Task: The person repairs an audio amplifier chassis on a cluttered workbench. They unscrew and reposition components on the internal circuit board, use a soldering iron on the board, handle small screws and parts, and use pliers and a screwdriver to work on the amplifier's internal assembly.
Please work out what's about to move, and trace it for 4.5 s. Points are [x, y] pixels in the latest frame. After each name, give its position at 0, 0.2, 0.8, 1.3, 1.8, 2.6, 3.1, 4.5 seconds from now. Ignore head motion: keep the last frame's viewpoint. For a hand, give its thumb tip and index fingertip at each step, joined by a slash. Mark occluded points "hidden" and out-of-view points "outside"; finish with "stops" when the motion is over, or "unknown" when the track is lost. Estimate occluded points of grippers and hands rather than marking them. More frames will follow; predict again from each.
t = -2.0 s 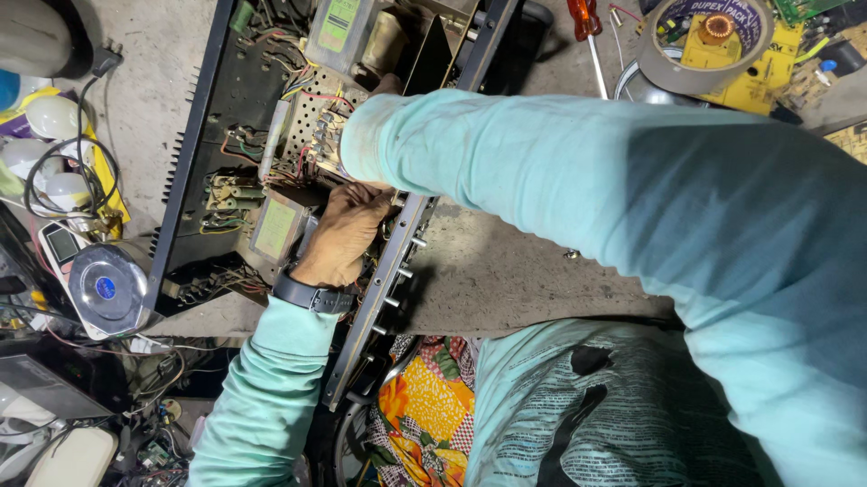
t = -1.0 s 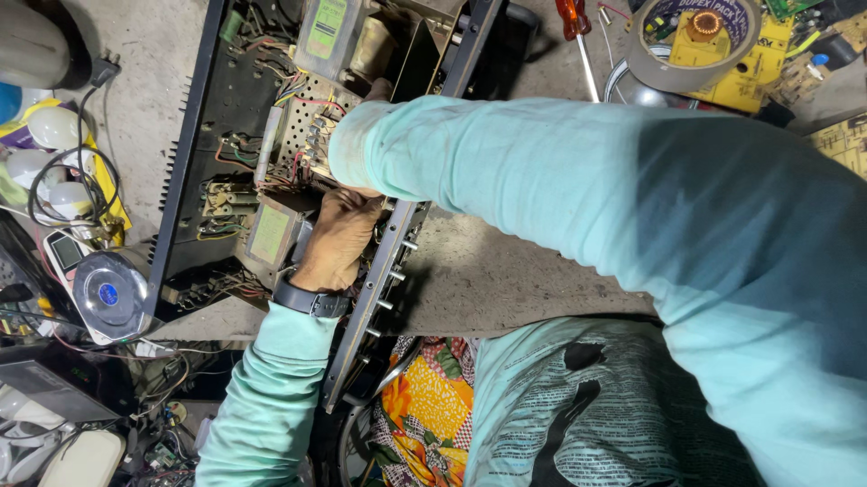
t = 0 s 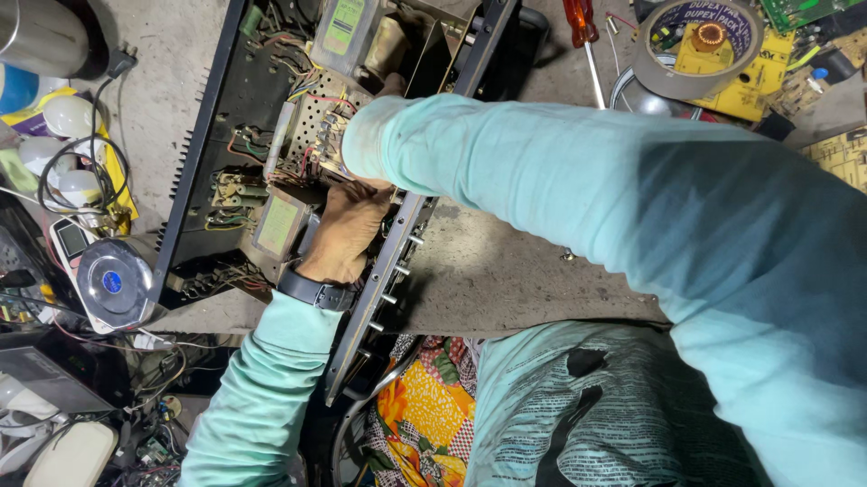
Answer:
left hand: [387, 199]/[378, 190] [389, 193]/[379, 183] [388, 210]/[397, 196] [400, 203]/[410, 191] [397, 205]/[408, 194] [401, 183]/[407, 185] [400, 158]/[407, 186] [417, 195]/[423, 178]
right hand: [387, 156]/[390, 165] [387, 156]/[390, 166] [382, 156]/[387, 169] [434, 209]/[451, 198] [439, 199]/[447, 198] stops

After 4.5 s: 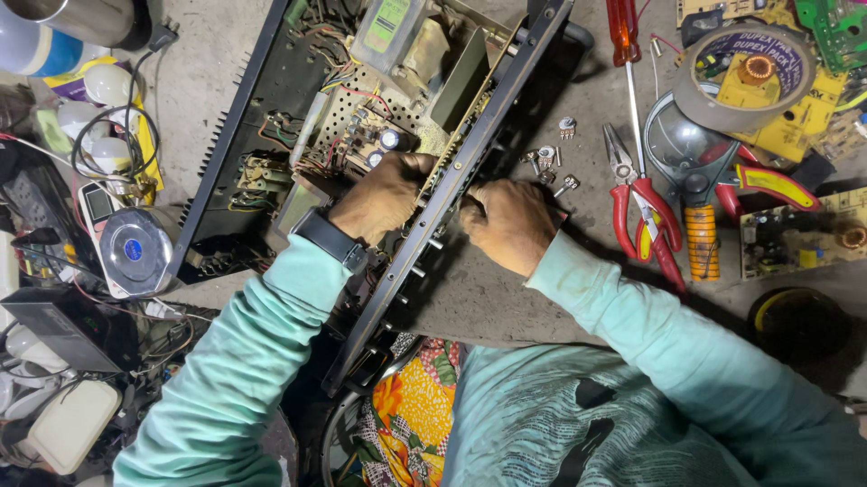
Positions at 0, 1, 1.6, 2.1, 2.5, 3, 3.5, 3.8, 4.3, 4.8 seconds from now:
left hand: [438, 196]/[446, 180] [387, 162]/[385, 153] [414, 167]/[436, 157] [409, 163]/[435, 164] [402, 162]/[432, 160] [416, 163]/[426, 161] [425, 172]/[445, 155] [431, 170]/[451, 171] [442, 178]/[463, 178] [433, 170]/[452, 176]
right hand: [463, 210]/[473, 207] [465, 204]/[463, 200] [467, 206]/[475, 213] [460, 203]/[469, 211] [467, 209]/[466, 218] [460, 202]/[463, 212] [468, 204]/[480, 209] [537, 220]/[552, 198] [595, 188]/[603, 182] [482, 203]/[474, 210]

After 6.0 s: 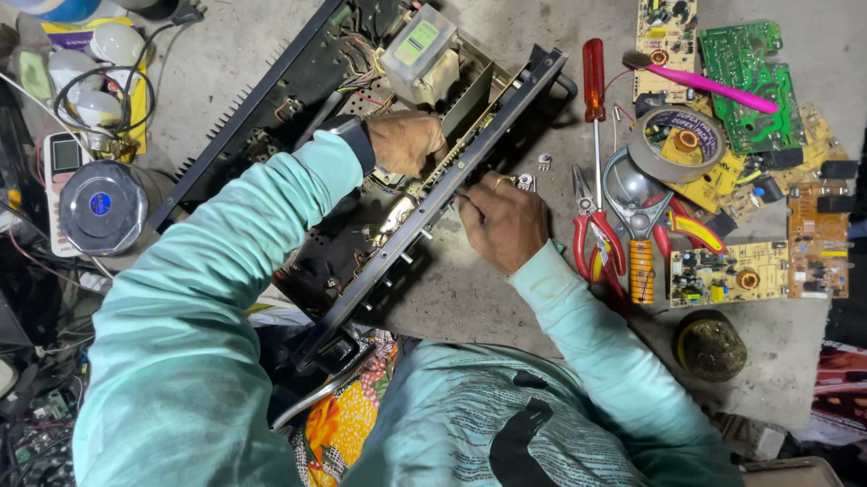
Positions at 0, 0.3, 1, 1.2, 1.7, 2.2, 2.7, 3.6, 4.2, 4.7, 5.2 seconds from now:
left hand: [423, 170]/[435, 165] [425, 174]/[443, 170] [417, 174]/[440, 171] [418, 176]/[439, 173] [419, 181]/[439, 173] [417, 186]/[435, 175] [423, 178]/[438, 170] [436, 221]/[435, 159] [405, 214]/[409, 152] [354, 207]/[355, 164] [365, 204]/[355, 161]
right hand: [464, 201]/[463, 191] [456, 194]/[452, 191] [461, 195]/[458, 199] [454, 201]/[465, 207] [459, 206]/[468, 219] [467, 215]/[471, 217] [452, 217]/[450, 228] [452, 219]/[450, 220] [434, 214]/[437, 213] [428, 217]/[427, 217] [430, 213]/[433, 220]

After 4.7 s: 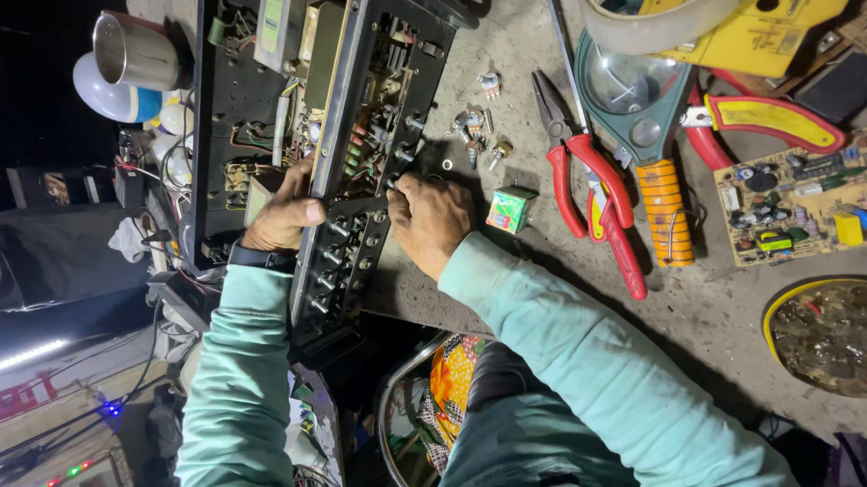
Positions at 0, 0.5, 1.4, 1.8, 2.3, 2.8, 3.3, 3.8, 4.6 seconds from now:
left hand: [313, 210]/[330, 159] [314, 207]/[326, 157] [340, 205]/[373, 146] [338, 205]/[369, 145] [348, 169]/[372, 140] [360, 209]/[378, 175] [362, 200]/[364, 202] [350, 207]/[364, 172] [357, 203]/[375, 173]
right hand: [393, 197]/[399, 196] [392, 193]/[404, 198] [400, 191]/[412, 190] [407, 194]/[411, 182] [402, 189]/[410, 188] [425, 196]/[423, 200] [424, 198]/[419, 209] [413, 193]/[413, 201] [406, 193]/[400, 187]

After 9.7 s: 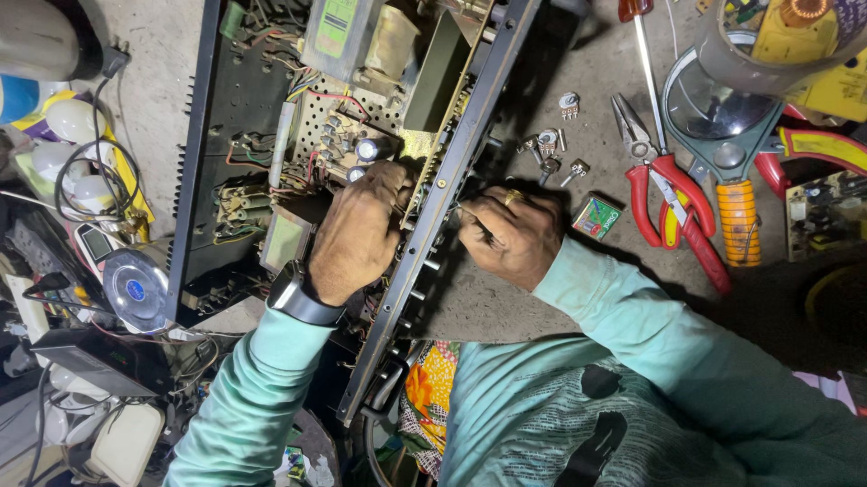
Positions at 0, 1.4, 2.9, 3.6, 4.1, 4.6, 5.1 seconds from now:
small metal washer: hidden hidden hidden hidden [524, 200] [485, 201] [453, 202]
left hand: [386, 226]/[401, 182] [399, 215]/[419, 157] [385, 176]/[408, 160] [380, 211]/[380, 157] [406, 211]/[391, 145] [405, 212]/[399, 151] [395, 218]/[401, 154]
right hand: [470, 217]/[467, 205] [466, 218]/[470, 209] [452, 198]/[451, 195] [434, 197]/[446, 194] [620, 207]/[609, 194] [500, 190]/[495, 172] [460, 213]/[461, 200]

